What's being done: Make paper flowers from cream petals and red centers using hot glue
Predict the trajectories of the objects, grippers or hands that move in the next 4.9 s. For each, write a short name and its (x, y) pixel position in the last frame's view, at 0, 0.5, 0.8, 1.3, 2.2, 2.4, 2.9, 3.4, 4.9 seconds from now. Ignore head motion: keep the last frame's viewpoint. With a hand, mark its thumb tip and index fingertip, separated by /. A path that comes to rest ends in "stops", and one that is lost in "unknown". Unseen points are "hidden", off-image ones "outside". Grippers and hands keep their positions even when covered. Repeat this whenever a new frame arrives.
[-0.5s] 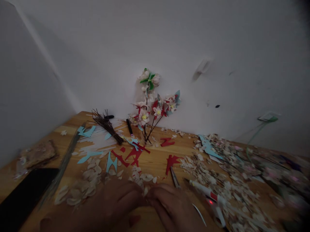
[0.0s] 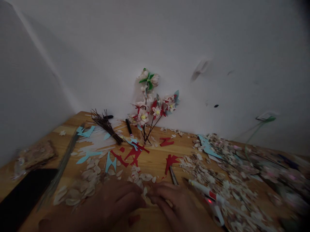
right hand: (153, 197)/(145, 202) (150, 196)/(144, 202) (156, 192)/(150, 197) (158, 191)/(155, 196) (154, 194)/(146, 186) (154, 195)/(149, 185) (148, 190)/(142, 182) (147, 183)/(141, 181) (151, 186)/(144, 179)

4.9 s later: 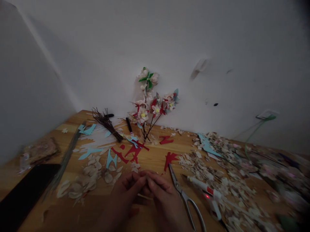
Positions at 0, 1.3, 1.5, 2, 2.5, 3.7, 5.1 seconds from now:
left hand: (147, 176)/(144, 187) (149, 179)/(145, 189) (153, 180)/(147, 191) (152, 183)/(146, 193) (149, 184)/(146, 192) (158, 200)/(161, 197) unknown
right hand: (149, 179)/(143, 173) (147, 182)/(143, 174) (149, 178)/(149, 182) (154, 177)/(155, 188) (154, 185)/(150, 191) outside (136, 185)/(140, 183)

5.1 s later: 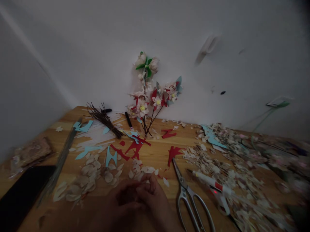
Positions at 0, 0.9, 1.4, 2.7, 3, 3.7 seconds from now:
small red paper piece: hidden (111, 194) (120, 192) hidden hidden hidden
cream petal: hidden hidden hidden (131, 210) (131, 207) (131, 199)
right hand: (137, 187)/(142, 182) (157, 177)/(160, 179) (168, 187)/(162, 179) (133, 217)/(138, 187) (132, 217)/(139, 186) (227, 199)/(228, 190)

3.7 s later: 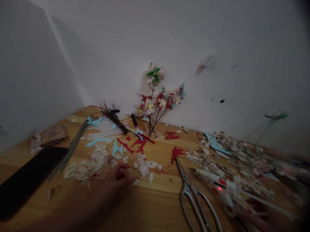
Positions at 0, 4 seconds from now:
white hot glue gun: (221, 182) (199, 169)
left hand: (136, 175)/(130, 168) (134, 168)/(128, 168)
right hand: (233, 199)/(234, 191) (188, 171)/(186, 170)

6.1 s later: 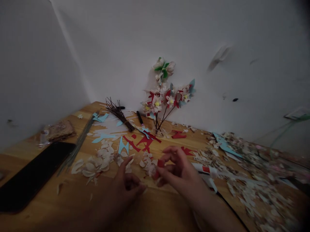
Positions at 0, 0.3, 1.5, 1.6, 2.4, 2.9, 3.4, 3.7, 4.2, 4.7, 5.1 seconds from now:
small red paper piece: (160, 165) (167, 175) (152, 185) (151, 185) (152, 183) (152, 184) (150, 186) (150, 187) (150, 187) (149, 187) (147, 188)
left hand: (145, 183)/(133, 158) (146, 179)/(140, 170) (146, 181)/(141, 174) (146, 181)/(141, 174) (143, 181)/(141, 172) (147, 190)/(140, 171) (147, 190)/(141, 173) (149, 191)/(143, 174) (148, 190)/(142, 172) (147, 192)/(141, 172) (146, 189)/(141, 172)
right hand: (156, 167)/(162, 155) (166, 180)/(171, 169) (149, 190)/(159, 182) (148, 190)/(158, 183) (151, 190)/(159, 182) (153, 192)/(160, 183) (154, 194)/(159, 189) (155, 195)/(157, 189) (153, 193)/(155, 191) (150, 188)/(154, 193) (148, 189)/(149, 192)

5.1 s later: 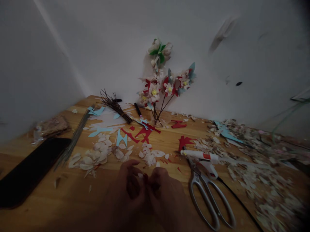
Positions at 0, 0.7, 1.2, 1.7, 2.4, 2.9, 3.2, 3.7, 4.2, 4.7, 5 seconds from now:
small red paper piece: (145, 178) (143, 178) (142, 177) (163, 167) (153, 169) (146, 173) (144, 171) (145, 175) (157, 170) (153, 173) (153, 175)
cream petal: (140, 175) (137, 177) (137, 175) (157, 166) (149, 170) (142, 173) (141, 172) (142, 177) (153, 171) (150, 175) (148, 176)
left hand: (144, 179)/(139, 163) (143, 180)/(139, 165) (148, 184)/(140, 163) unknown
right hand: (147, 179)/(148, 182) (144, 179)/(145, 183) (147, 181)/(143, 176) (162, 172)/(170, 167) (154, 177)/(160, 168) (148, 180)/(157, 164) (147, 181)/(155, 165) (144, 187)/(156, 168) (149, 182)/(162, 167) (150, 183)/(161, 170) (148, 178)/(158, 170)

